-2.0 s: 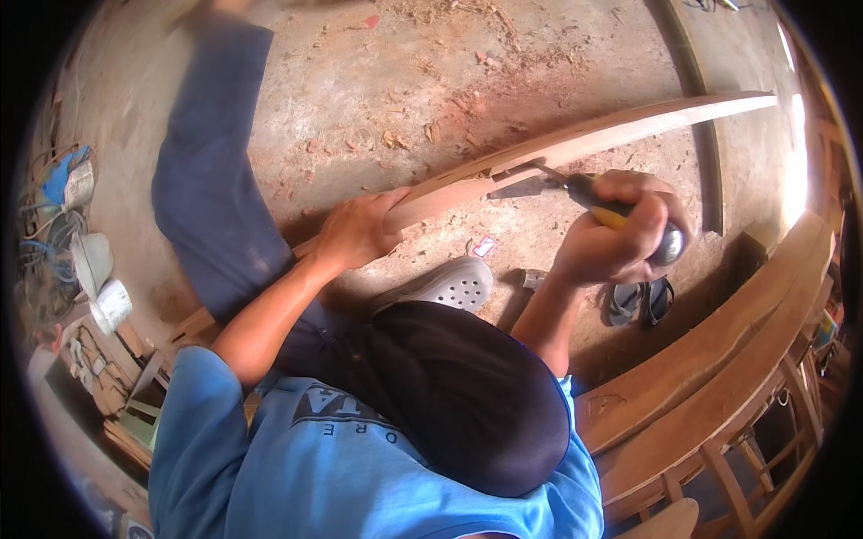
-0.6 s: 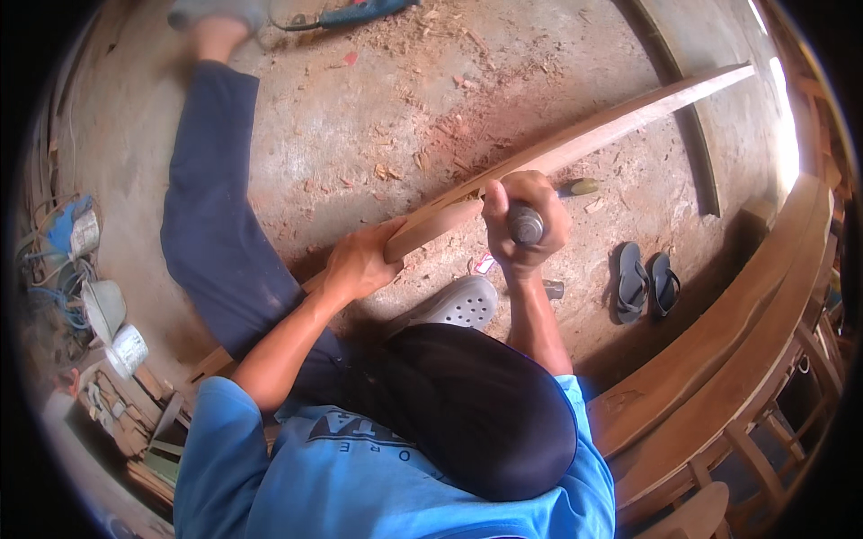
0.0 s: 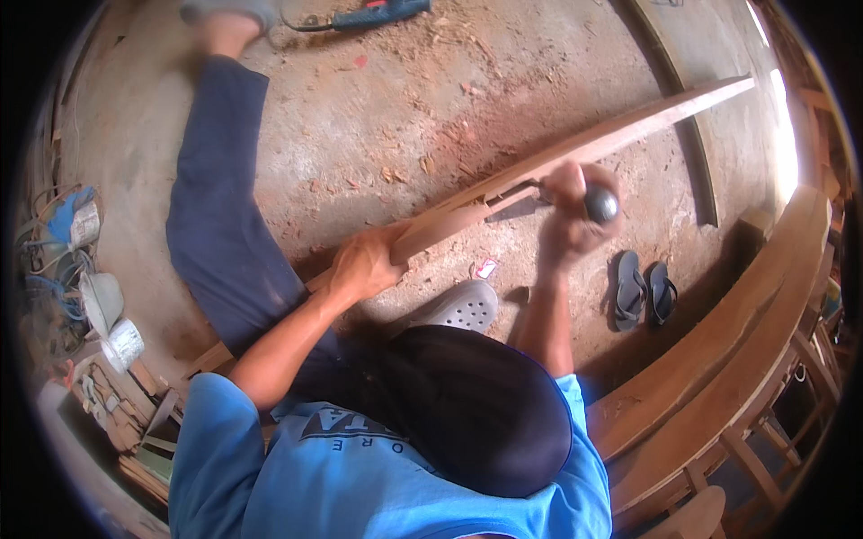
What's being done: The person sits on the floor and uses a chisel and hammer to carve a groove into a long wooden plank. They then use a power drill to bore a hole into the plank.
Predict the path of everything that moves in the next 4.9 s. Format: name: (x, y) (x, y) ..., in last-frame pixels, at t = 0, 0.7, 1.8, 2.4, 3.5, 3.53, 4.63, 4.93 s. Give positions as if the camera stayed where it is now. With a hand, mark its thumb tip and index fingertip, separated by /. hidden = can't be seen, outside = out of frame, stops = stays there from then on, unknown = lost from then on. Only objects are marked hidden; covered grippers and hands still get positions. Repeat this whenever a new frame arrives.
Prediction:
narrow chisel with black and yellow handle: (573, 198) (568, 169) (616, 183) (574, 175) (572, 203) (571, 200) (566, 197) (577, 205)
right hand: (583, 145)/(582, 154) (614, 125)/(606, 138) (694, 153)/(672, 161) (616, 132)/(606, 142) (662, 213)/(621, 174) (660, 211)/(617, 177) (596, 162)/(600, 173) (579, 164)/(580, 171)

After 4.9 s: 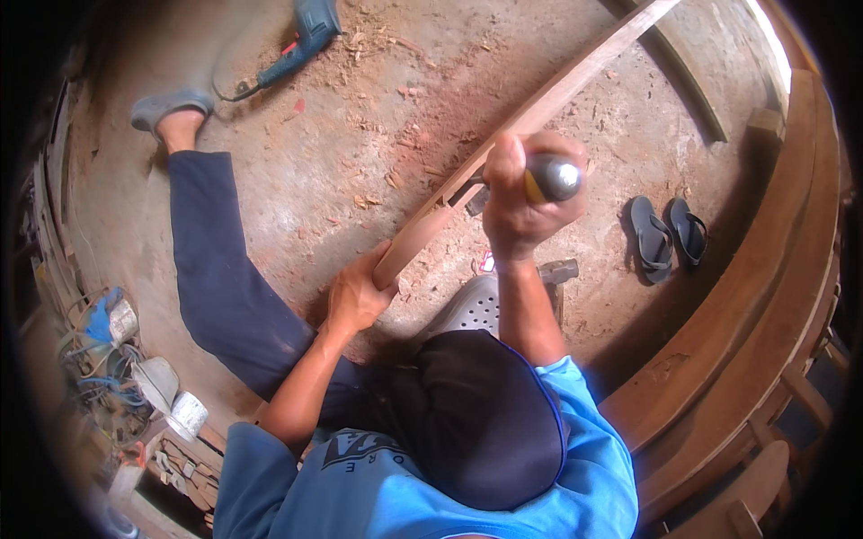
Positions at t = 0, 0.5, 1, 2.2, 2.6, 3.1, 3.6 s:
narrow chisel with black and yellow handle: (526, 181) (626, 247) (463, 300) (417, 133) (439, 179) (467, 185) (480, 193)
short steel sledge hammer: (557, 280) (557, 280) (557, 280) (556, 293) (580, 252) (616, 252) hidden
left hand: (392, 277)/(389, 240) (405, 275)/(387, 238) (480, 323)/(467, 265) (477, 159)/(456, 123) (496, 234)/(469, 194) (510, 234)/(487, 214) (518, 226)/(489, 215)
right hand: (510, 135)/(518, 141) (714, 275)/(714, 241) (482, 315)/(486, 256) (541, 299)/(547, 301) (557, 270)/(566, 269) (579, 298)/(601, 260) unknown

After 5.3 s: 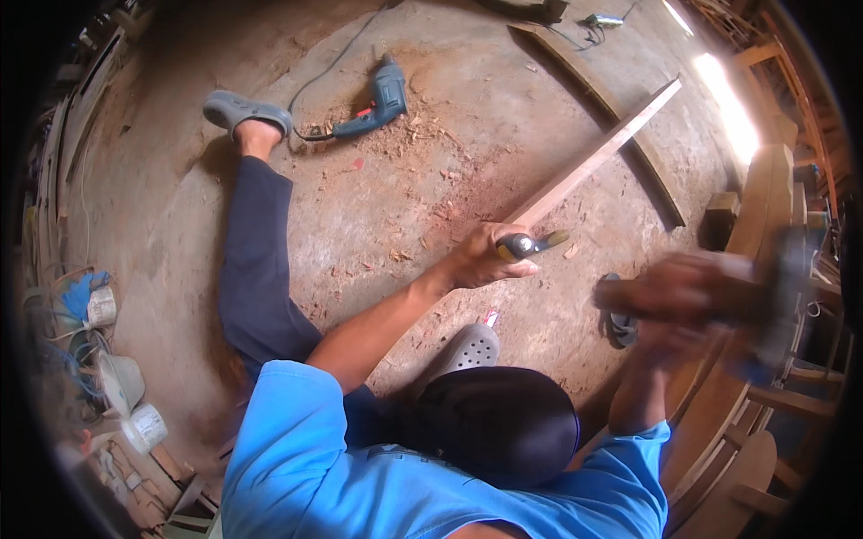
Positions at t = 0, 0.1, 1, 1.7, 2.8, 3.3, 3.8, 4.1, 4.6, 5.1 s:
narrow chisel with black and yellow handle: (510, 248) (499, 250) (388, 277) (462, 245) (520, 263) (539, 244) (522, 266) (526, 270) (461, 287) (418, 239)
short steel sledge hammer: (735, 299) (545, 269) (542, 351) (542, 350) (747, 361) (644, 303) (738, 365) (601, 292) (547, 350) (549, 346)
left hand: (532, 275)/(527, 264) (531, 280)/(531, 265) (438, 296)/(407, 276) (485, 270)/(475, 250) (529, 279)/(519, 269) (551, 261)/(541, 248) (529, 285)/(522, 276) (537, 284)/(530, 265) (462, 331)/(446, 319) (433, 292)/(417, 264)
right hand: (670, 255)/(663, 238) (540, 282)/(548, 262) (534, 377)/(540, 375) (531, 379)/(537, 377) (780, 370)/(788, 350) (589, 306)/(594, 303) (735, 349)/(741, 349) (558, 311)/(569, 311) (539, 375)/(545, 373) (541, 377)/(545, 373)

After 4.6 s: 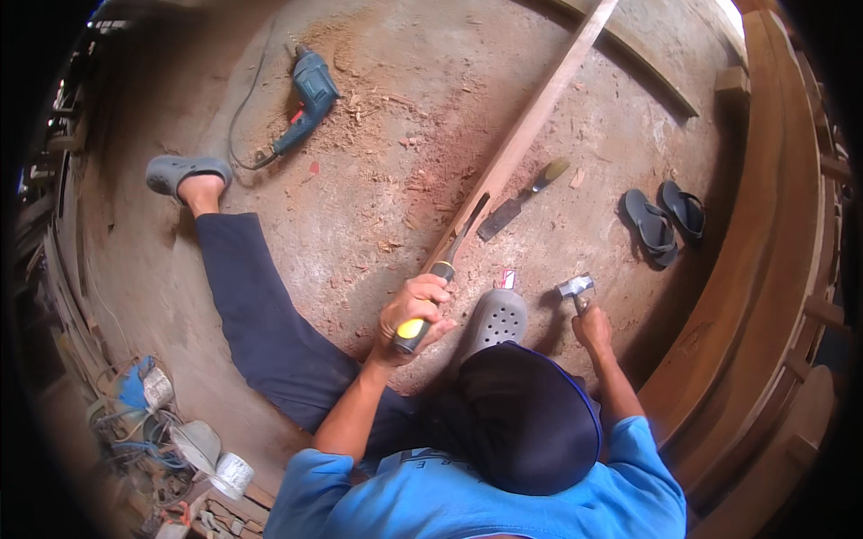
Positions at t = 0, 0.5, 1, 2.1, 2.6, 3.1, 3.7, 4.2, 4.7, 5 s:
narrow chisel with black and yellow handle: (433, 290) (365, 253) (386, 250) (366, 252) (372, 258) stops
wide chisel with olive translucent handle: (523, 197) (523, 197) (523, 197) (522, 200) (518, 314) (424, 222) (408, 281) (517, 379) (557, 356) (546, 338)
short steel sledge hammer: (578, 298) (580, 293) (579, 294) (562, 336) (562, 336) (578, 302) (587, 288) (628, 312) (675, 333) (601, 267)
left hand: (461, 324)/(437, 319) (398, 310)/(362, 292) (405, 279)/(396, 259) (382, 273)/(393, 260) (544, 263)/(534, 203) (494, 121)/(485, 107) (582, 185)/(548, 171) (575, 260)/(545, 226) (556, 275)/(538, 250) (540, 268)/(542, 249)
right hand: (580, 320)/(587, 314) (582, 322)/(586, 315) (580, 323)/(586, 316) (533, 166)/(550, 185) (515, 235)/(532, 208) (566, 314)/(586, 311) (577, 304)/(581, 308) (598, 328)/(603, 310) (620, 328)/(637, 308) (579, 290)/(591, 265)

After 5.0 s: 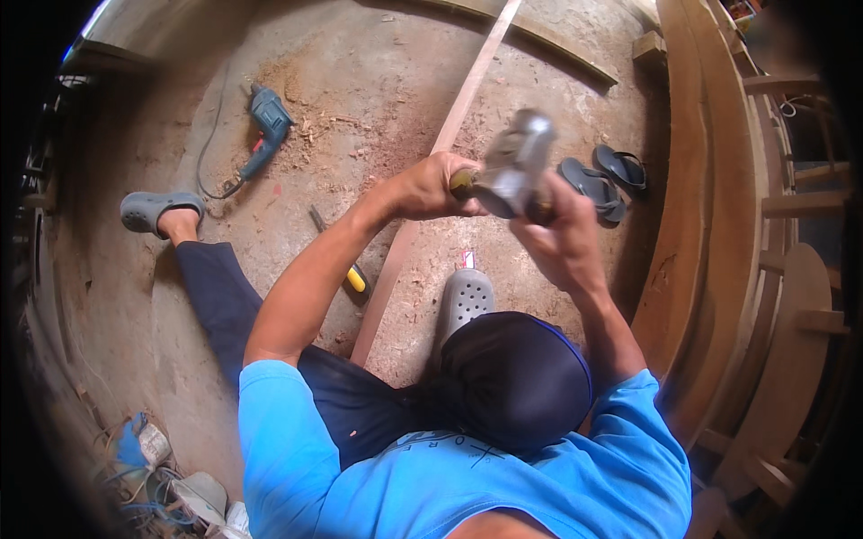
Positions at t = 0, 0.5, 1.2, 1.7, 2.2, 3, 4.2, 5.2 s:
wide chisel with olive translucent handle: (461, 185) (447, 173) (430, 147) (425, 181) (422, 170) (417, 157) (397, 151) (274, 140)
short steel sledge hammer: (520, 179) (535, 169) (586, 157) (477, 195) (461, 188) (509, 196) (546, 175) (535, 234)
left hand: (483, 217)/(481, 202) (473, 199)/(461, 191) (484, 168)/(459, 164) (469, 215)/(458, 207) (454, 212)/(460, 204) (466, 183)/(442, 185) (472, 178)/(453, 174) (360, 113)/(333, 108)
right hand: (515, 214)/(520, 192) (506, 214)/(518, 176) (541, 181)/(545, 170) (493, 219)/(499, 205) (474, 223)/(479, 204) (509, 229)/(505, 206) (518, 205)/(528, 182) (531, 260)/(537, 257)

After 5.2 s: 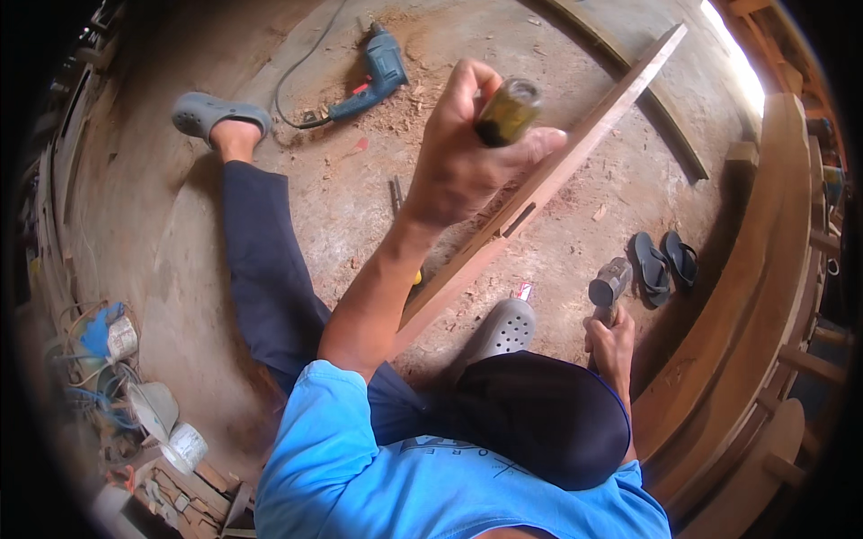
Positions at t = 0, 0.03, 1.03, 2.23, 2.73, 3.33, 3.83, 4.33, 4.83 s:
narrow chisel with black and yellow handle: (401, 216) (401, 216) (401, 216) (401, 216) (401, 216) (401, 216) (401, 216) (401, 216) (404, 233)
wide chisel with olive translucent handle: (496, 132) (491, 135) (555, 180) (562, 178) (559, 178) (557, 179) (383, 166) (354, 225) (346, 239)
short steel sledge hammer: (607, 299) (604, 298) (681, 202) (657, 222) (565, 229) (585, 245) (573, 300) (571, 314) (579, 311)
left hand: (561, 140)/(526, 112) (555, 140)/(522, 109) (589, 195)/(571, 186) (591, 194)/(580, 185) (560, 216)/(565, 189) (583, 201)/(563, 196) (406, 164)/(392, 159) (389, 208)/(366, 202) (400, 204)/(385, 205)
right hand: (592, 319)/(598, 318) (587, 319)/(594, 319) (649, 235)/(663, 189) (650, 264)/(665, 236) (589, 264)/(598, 242) (574, 270)/(580, 267) (563, 310)/(576, 311) (562, 317)/(577, 319) (559, 286)/(570, 300)

